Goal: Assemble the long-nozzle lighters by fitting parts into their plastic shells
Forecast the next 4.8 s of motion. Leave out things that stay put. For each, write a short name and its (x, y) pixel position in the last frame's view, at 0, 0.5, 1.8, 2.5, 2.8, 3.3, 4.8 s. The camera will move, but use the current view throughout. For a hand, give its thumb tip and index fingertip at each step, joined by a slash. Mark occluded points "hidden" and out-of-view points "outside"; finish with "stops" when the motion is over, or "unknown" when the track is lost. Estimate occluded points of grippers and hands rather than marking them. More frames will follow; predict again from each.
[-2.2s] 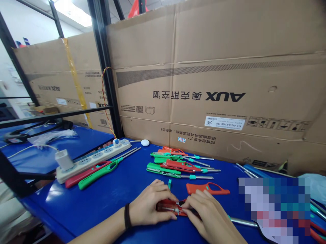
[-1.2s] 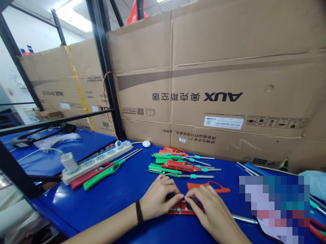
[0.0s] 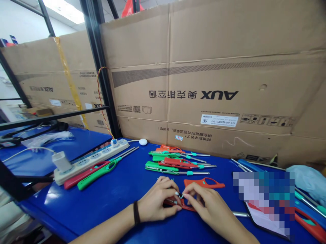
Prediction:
open red lighter body with metal nozzle: (185, 205) (185, 205) (183, 204) (188, 201) stops
left hand: (180, 210)/(181, 206) (182, 211)/(182, 207) (180, 213)/(177, 200) (179, 209)/(178, 193) (179, 208)/(178, 193) (179, 209)/(181, 192) (178, 206)/(181, 198)
right hand: (186, 194)/(184, 197) (187, 193)/(186, 197) (186, 192)/(182, 194) (209, 204)/(209, 207) (207, 203)/(207, 204) (207, 201)/(206, 204) (204, 204)/(203, 202)

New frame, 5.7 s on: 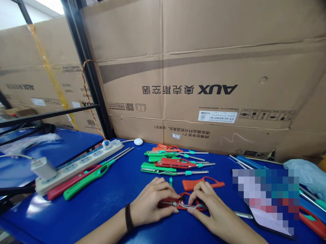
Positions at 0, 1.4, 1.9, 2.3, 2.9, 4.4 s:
left hand: (179, 213)/(180, 201) (180, 211)/(180, 208) (178, 210)/(172, 209) (180, 213)/(186, 206) (182, 211)/(184, 211) (183, 210)/(184, 207)
right hand: (191, 209)/(191, 208) (191, 210)/(192, 212) (192, 210)/(191, 214) (194, 212)/(190, 210) (195, 211)/(191, 213) (197, 204)/(194, 207)

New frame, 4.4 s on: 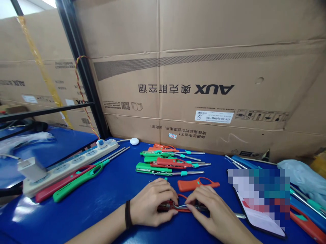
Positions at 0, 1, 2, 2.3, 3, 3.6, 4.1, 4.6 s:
left hand: (177, 212)/(178, 208) (178, 213)/(178, 213) (178, 213)/(183, 210) (178, 212)/(184, 211) (177, 209)/(180, 211) (177, 210)/(188, 210) (173, 207)/(185, 210) (174, 206)/(185, 210)
right hand: (191, 205)/(188, 208) (190, 207)/(190, 210) (197, 215)/(190, 216) (200, 206)/(194, 209) (198, 211)/(194, 212) (203, 209)/(200, 206) (198, 203)/(197, 207) (197, 204)/(193, 207)

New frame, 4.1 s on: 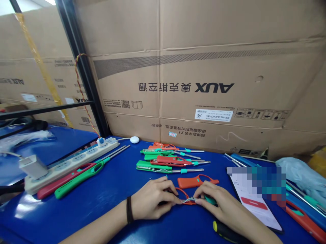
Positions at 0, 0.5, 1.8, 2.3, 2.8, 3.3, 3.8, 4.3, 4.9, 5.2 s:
left hand: (173, 203)/(185, 206) (174, 202)/(185, 206) (174, 203)/(184, 206) (175, 205)/(182, 202) (175, 207)/(181, 204) (176, 206)/(183, 206) (176, 206)/(176, 206) (168, 208)/(174, 207) stops
right hand: (197, 199)/(196, 203) (197, 200)/(193, 203) (193, 214)/(190, 215) (195, 201)/(187, 200) (189, 201)/(186, 205) (189, 203)/(183, 209) (189, 203)/(185, 208) (190, 204)/(187, 207) (190, 202)/(187, 205) (190, 202)/(187, 206)

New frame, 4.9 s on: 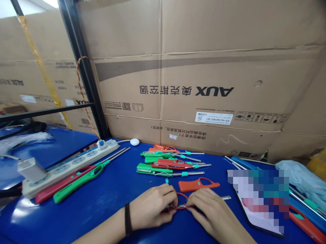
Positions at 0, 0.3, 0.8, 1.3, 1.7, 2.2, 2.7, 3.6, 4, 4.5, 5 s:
red lighter shell cover: (198, 185) (198, 185) (198, 185) (198, 185) (198, 185) (199, 185) (196, 189) (187, 176) (188, 181) (193, 180) (196, 183)
left hand: (171, 211)/(176, 210) (171, 210)/(176, 211) (173, 211)/(172, 214) (174, 212)/(172, 215) (175, 213)/(176, 209) (175, 214)/(180, 207) (172, 215)/(177, 200) (178, 212)/(177, 207) (179, 212)/(176, 209) (182, 214)/(175, 207) (179, 211)/(177, 209)
right hand: (192, 206)/(188, 209) (191, 205)/(189, 210) (191, 207)/(186, 211) (193, 211)/(188, 217) (195, 214)/(186, 215) (204, 187)/(201, 188) (197, 192)/(193, 185) (184, 174)/(179, 172) (187, 181)/(181, 178) (191, 176)/(184, 172) (190, 189)/(186, 167)

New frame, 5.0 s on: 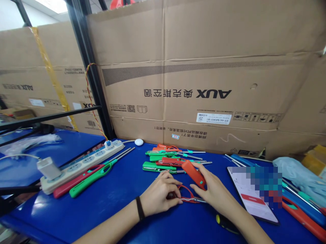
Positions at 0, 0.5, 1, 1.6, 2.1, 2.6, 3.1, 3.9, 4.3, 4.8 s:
open red lighter body with metal nozzle: (187, 199) (187, 198) (180, 197) stops
red lighter shell cover: (198, 178) (197, 177) (176, 189) (174, 189) (174, 190) (176, 190) (189, 171) (183, 185) stops
left hand: (183, 203)/(181, 202) (179, 204)/(181, 199) (169, 202)/(174, 180) (155, 197)/(165, 183) (160, 190)/(165, 184) (160, 192)/(165, 185) (161, 184)/(163, 181) (163, 196)/(164, 188) (163, 197)/(163, 189) (157, 198)/(162, 177)
right hand: (193, 184)/(189, 164) (192, 181)/(188, 171) (175, 201)/(170, 181) (175, 200)/(171, 180) (175, 195)/(171, 183) (182, 196)/(178, 182) (194, 178)/(190, 170) (189, 190)/(186, 175) stops

